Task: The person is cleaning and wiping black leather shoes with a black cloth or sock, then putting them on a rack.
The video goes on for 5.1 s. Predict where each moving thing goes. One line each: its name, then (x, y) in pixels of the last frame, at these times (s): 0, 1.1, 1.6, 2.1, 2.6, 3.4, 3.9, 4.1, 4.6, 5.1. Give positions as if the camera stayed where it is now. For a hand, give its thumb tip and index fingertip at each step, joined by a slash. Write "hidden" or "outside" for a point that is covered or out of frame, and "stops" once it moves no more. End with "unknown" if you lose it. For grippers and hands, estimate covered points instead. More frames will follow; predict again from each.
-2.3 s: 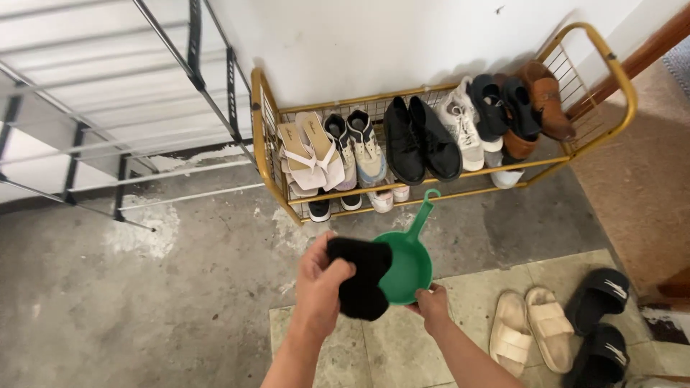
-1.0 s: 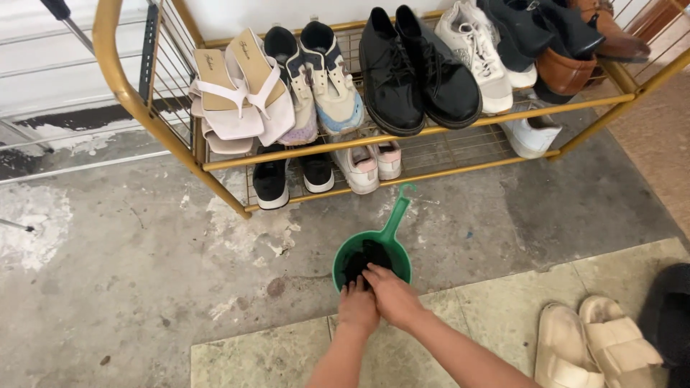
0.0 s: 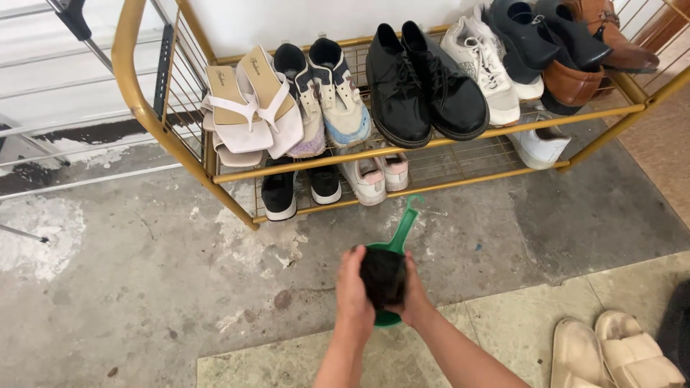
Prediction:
black sock cloth: (383, 277) (364, 281) (365, 286) (356, 288) (369, 277) (374, 274) (374, 282) (376, 285) stops
left hand: (360, 250)/(368, 247) (348, 271)/(357, 283) (354, 286)/(348, 276) (352, 272)/(363, 267) (370, 283)/(356, 276) (371, 287)/(362, 269) (353, 264)/(358, 270) (353, 261)/(362, 260) (370, 266)/(367, 262) (351, 273)/(367, 272)
right hand: (410, 255)/(386, 262) (372, 265)/(381, 263) (365, 276)/(368, 273) (348, 291)/(346, 288) (376, 287)/(380, 285) (385, 251)/(375, 265) (390, 262)/(375, 264) (395, 261)/(374, 267) (378, 257)/(370, 263) (374, 262)/(390, 257)

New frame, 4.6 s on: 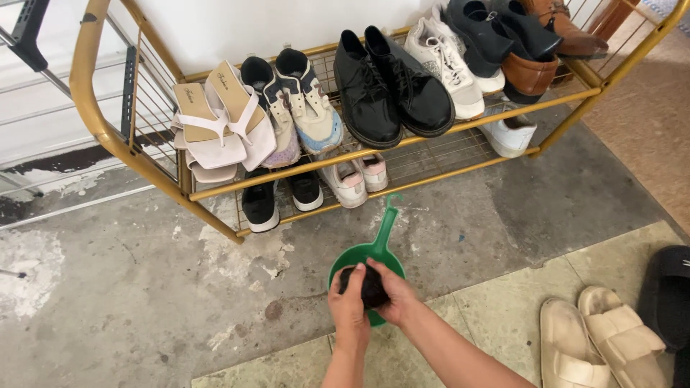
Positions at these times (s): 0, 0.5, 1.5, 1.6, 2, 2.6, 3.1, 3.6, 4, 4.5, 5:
black sock cloth: (369, 287) (368, 291) (363, 275) (363, 274) (361, 267) (373, 290) (360, 292) (354, 293) (349, 294) (344, 294) (375, 271)
left hand: (361, 269)/(358, 265) (344, 278)/(360, 276) (387, 261)/(387, 264) (375, 254)/(374, 252) (359, 249)/(351, 248) (345, 263)/(356, 259) (391, 279)/(408, 277) (387, 270)/(395, 278) (385, 269)/(387, 260) (342, 247)/(346, 260) (353, 257)/(355, 259)
right hand: (369, 260)/(362, 266) (364, 264)/(380, 258) (348, 335)/(339, 328) (352, 331)/(345, 325) (394, 265)/(391, 270) (348, 284)/(361, 290) (326, 361)/(342, 354) (339, 338)/(333, 327) (352, 302)/(346, 311) (352, 326)/(358, 303) (419, 206)/(401, 231)

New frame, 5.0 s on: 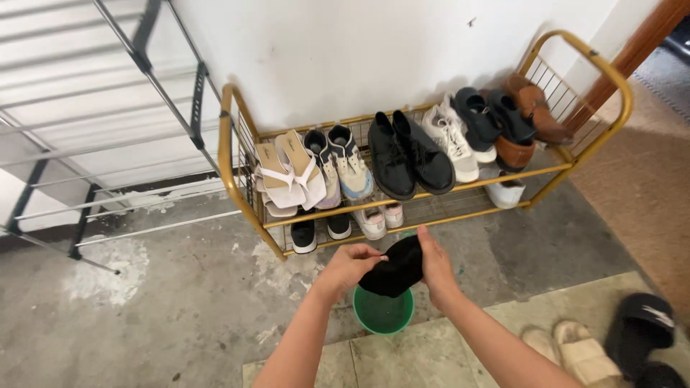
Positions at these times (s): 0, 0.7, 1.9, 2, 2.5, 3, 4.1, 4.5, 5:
black sock cloth: (394, 268) (382, 194) outside (396, 16) (467, 39) (504, 87) (481, 142) (479, 146) (515, 126)
glossy black lace-up shoe: (424, 154) (424, 154) (424, 154) (424, 154) (424, 154) (424, 154) (420, 163) (422, 166) (426, 91)
left hand: (380, 258)/(381, 260) (269, 159)/(277, 171) outside outside outside (474, 51)/(464, 93) (410, 164)/(406, 148) (414, 152)/(407, 156) (418, 72)/(409, 86)
right hand: (424, 229)/(412, 245) (519, 225)/(507, 265) outside outside outside/(478, 107) outside/(477, 24) (495, 107)/(493, 134) (493, 113)/(490, 133) (528, 86)/(520, 109)

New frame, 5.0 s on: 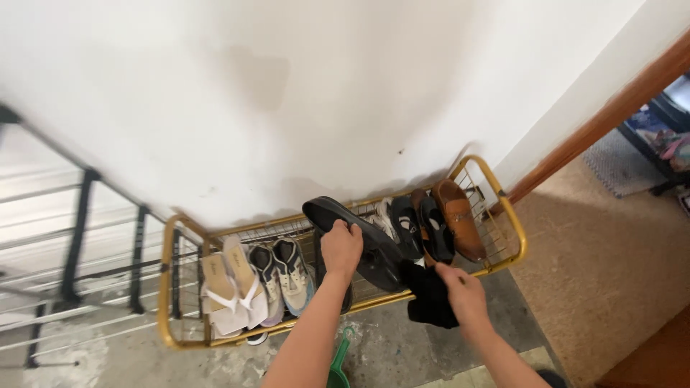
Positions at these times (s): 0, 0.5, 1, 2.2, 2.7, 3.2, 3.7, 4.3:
black sock cloth: (429, 295) (402, 311) (379, 297) (341, 349) (296, 369) outside (297, 330) (76, 370)
glossy black lace-up shoe: (361, 244) (393, 207) (360, 206) (320, 219) (285, 227) (153, 266) (59, 320) (58, 380)
left hand: (354, 226)/(348, 231) (360, 222)/(364, 228) (350, 236)/(354, 234) (300, 263)/(303, 257) (255, 273)/(266, 265) (113, 287)/(148, 268) (84, 335)/(121, 307) (37, 360)/(110, 331)
right hand: (440, 265)/(436, 270) (370, 262)/(407, 251) (381, 232)/(395, 241) (322, 285)/(333, 279) (273, 303)/(289, 296) (145, 370)/(171, 347) (339, 302)/(315, 301) outside/(14, 377)

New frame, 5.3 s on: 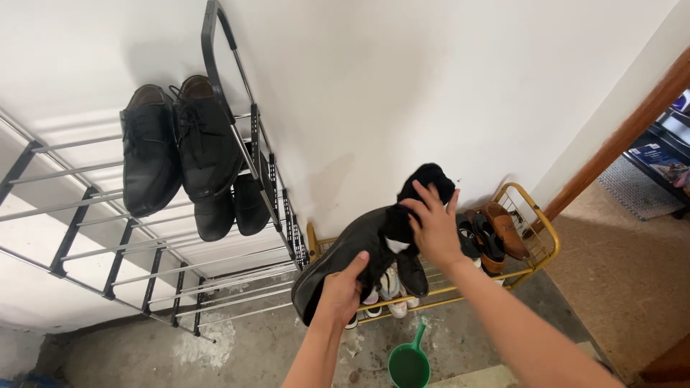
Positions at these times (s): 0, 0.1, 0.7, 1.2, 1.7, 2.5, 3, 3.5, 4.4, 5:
black sock cloth: (418, 199) (410, 216) (359, 260) (382, 237) (334, 284) (376, 224) (363, 259) (398, 215) (356, 252) (354, 258)
glossy black lace-up shoe: (347, 257) (345, 260) (339, 263) (343, 279) (342, 268) (330, 273) (325, 278) (347, 256) (348, 226) (339, 236)
left hand: (363, 253)/(367, 250) (366, 257)/(370, 253) (376, 264)/(379, 256) (376, 285)/(376, 280) (342, 280)/(359, 260) (359, 277)/(364, 276) (356, 290)/(357, 273) (319, 264)/(329, 251) (326, 239)/(338, 228) (329, 240)/(342, 232)
right hand: (403, 216)/(403, 204) (414, 214)/(411, 204) (357, 261)/(364, 229) (379, 229)/(386, 223) (324, 285)/(329, 276) (372, 219)/(377, 215) (355, 244)/(362, 236) (402, 206)/(405, 206) (357, 256)/(367, 242) (351, 261)/(359, 245)

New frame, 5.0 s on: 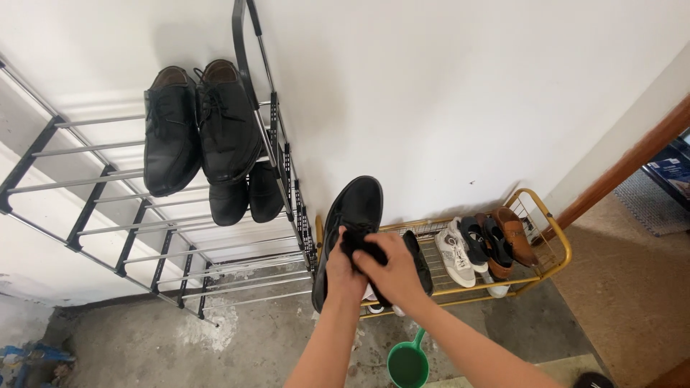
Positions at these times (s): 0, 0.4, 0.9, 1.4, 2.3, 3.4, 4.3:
black sock cloth: (364, 250) (403, 218) (396, 280) (391, 272) (423, 256) (445, 234) (434, 267)
glossy black lace-up shoe: (349, 227) (348, 235) (356, 211) (361, 211) (352, 230) (380, 255) (398, 225)
left hand: (339, 232)/(353, 225) (341, 231)/(354, 220) (334, 206)/(362, 198) (350, 202)/(376, 196) (350, 211)/(371, 202) (403, 248)/(404, 252) (413, 226)/(407, 232)
right hand: (361, 253)/(370, 237) (390, 221)/(397, 213) (373, 258)/(377, 254) (382, 244)/(388, 229) (424, 220)/(414, 216) (457, 212)/(447, 211) (434, 234)/(436, 219)

